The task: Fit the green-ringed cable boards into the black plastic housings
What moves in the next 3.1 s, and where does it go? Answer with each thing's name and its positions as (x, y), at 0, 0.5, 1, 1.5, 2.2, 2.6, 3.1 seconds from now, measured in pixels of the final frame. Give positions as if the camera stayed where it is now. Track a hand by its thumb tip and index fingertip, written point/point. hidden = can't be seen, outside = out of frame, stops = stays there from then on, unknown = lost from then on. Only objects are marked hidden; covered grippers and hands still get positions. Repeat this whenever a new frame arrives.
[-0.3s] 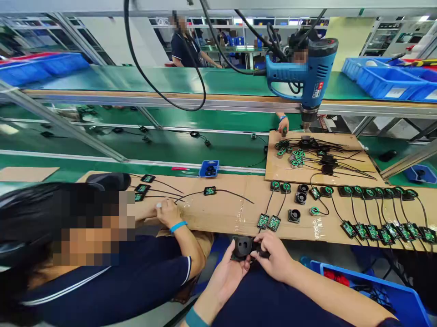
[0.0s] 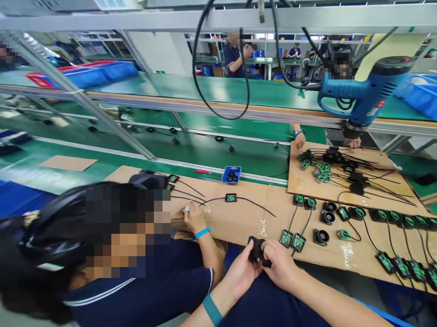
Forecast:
black plastic housing: (255, 249) (235, 246) (230, 251) (268, 241) (284, 251) (286, 261) (301, 248)
black plastic housing: (266, 255) (247, 248) (244, 250) (281, 250) (334, 257) (328, 244) (330, 243)
small black plastic piece: hidden (241, 201) (231, 173) hidden hidden hidden hidden
left hand: (254, 241)/(261, 245) (231, 240)/(238, 243) (222, 248)/(231, 247) (267, 237)/(274, 241) (285, 248)/(289, 248) (285, 259)/(288, 255) (297, 243)/(297, 237)
right hand: (265, 261)/(268, 262) (237, 205)/(242, 204) (229, 178)/(231, 178) (277, 257)/(281, 237) (339, 263)/(341, 252) (335, 248)/(336, 236) (339, 234)/(337, 225)

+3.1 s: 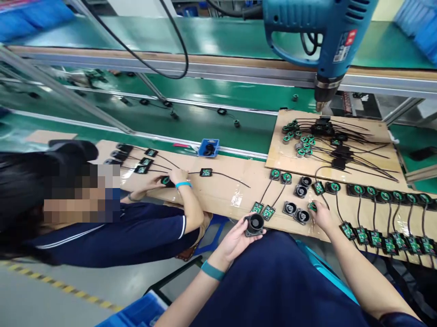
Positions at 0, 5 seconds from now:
black plastic housing: (255, 224) (320, 216)
left hand: (249, 220)/(255, 214) (283, 225)/(276, 224)
right hand: (312, 209)/(312, 201) (317, 223)/(324, 210)

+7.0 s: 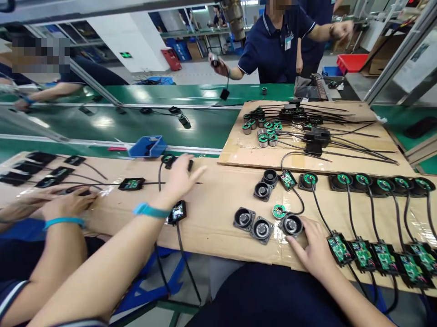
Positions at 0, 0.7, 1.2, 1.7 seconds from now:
black plastic housing: (292, 225) (257, 229) (253, 219) (251, 221)
black plastic housing: (262, 229) (226, 196) (224, 192) (224, 192)
black plastic housing: (244, 219) (206, 196) stops
cable board with fitted housing: (173, 213) (160, 205) stops
green-ringed cable board: (279, 212) (279, 212) (280, 213) (263, 221)
left hand: (205, 169)/(195, 158) (235, 203)/(228, 185) (262, 226)/(250, 207) (256, 225)/(249, 211)
right hand: (291, 237)/(296, 218) (263, 238)/(268, 219) (275, 219)/(277, 204) (258, 229)/(264, 210)

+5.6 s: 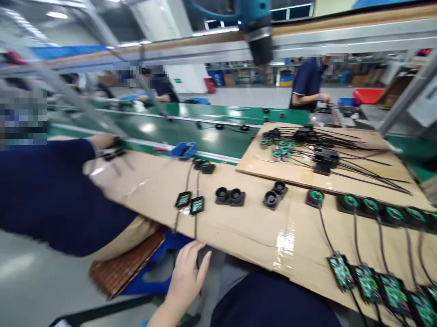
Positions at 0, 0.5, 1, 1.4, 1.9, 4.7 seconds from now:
left hand: (210, 257)/(206, 249) (164, 280)/(162, 258) unknown

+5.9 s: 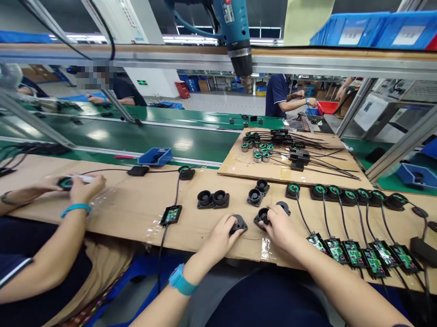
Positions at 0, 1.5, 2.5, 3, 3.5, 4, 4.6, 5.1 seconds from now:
black plastic housing: (238, 224) (242, 213) (242, 213) (242, 213) (242, 207) (235, 207) (235, 207) (264, 242)
green-ringed cable board: hidden hidden hidden hidden hidden (259, 153) (259, 153) (390, 80)
left hand: (242, 228)/(240, 225) (279, 219)/(269, 219) (266, 228)/(267, 221) (235, 243)/(226, 232) (245, 211)/(238, 198) (241, 210)/(233, 200) (239, 210)/(234, 199) (266, 247)/(264, 226)
right hand: (266, 220)/(268, 221) (274, 215)/(272, 208) unknown

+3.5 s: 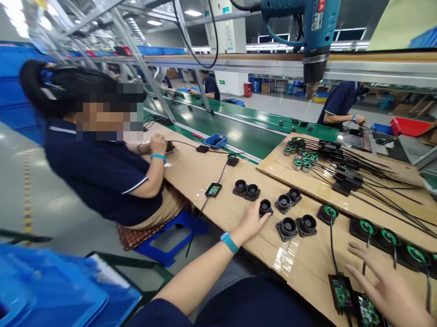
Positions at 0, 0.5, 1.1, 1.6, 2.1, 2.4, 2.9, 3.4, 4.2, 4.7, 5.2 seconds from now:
black plastic housing: (265, 208) (258, 206) (259, 206) (277, 253) (277, 230) (254, 220) (255, 222) (257, 222) (256, 215) (225, 180) (236, 170)
green-ringed cable board: hidden (296, 161) (295, 161) outside (326, 214) (263, 219) (257, 219) (258, 219) (259, 211) (233, 177) (229, 183)
left hand: (267, 213)/(264, 199) (263, 210)/(258, 198) (261, 210)/(260, 198) (277, 260)/(282, 237) (282, 236)/(282, 218) (259, 226)/(260, 211) (253, 228)/(258, 212) (260, 228)/(259, 211) (225, 220)/(233, 205) (258, 242)/(260, 214) (223, 212)/(219, 195)
right hand: (344, 262)/(342, 245) (296, 168)/(302, 163) (294, 164)/(298, 160) outside (323, 228)/(336, 207) (261, 225)/(262, 214) (253, 224)/(259, 218) (265, 233)/(269, 217) (252, 217)/(255, 209) (217, 181)/(226, 174) (234, 168)/(235, 169)

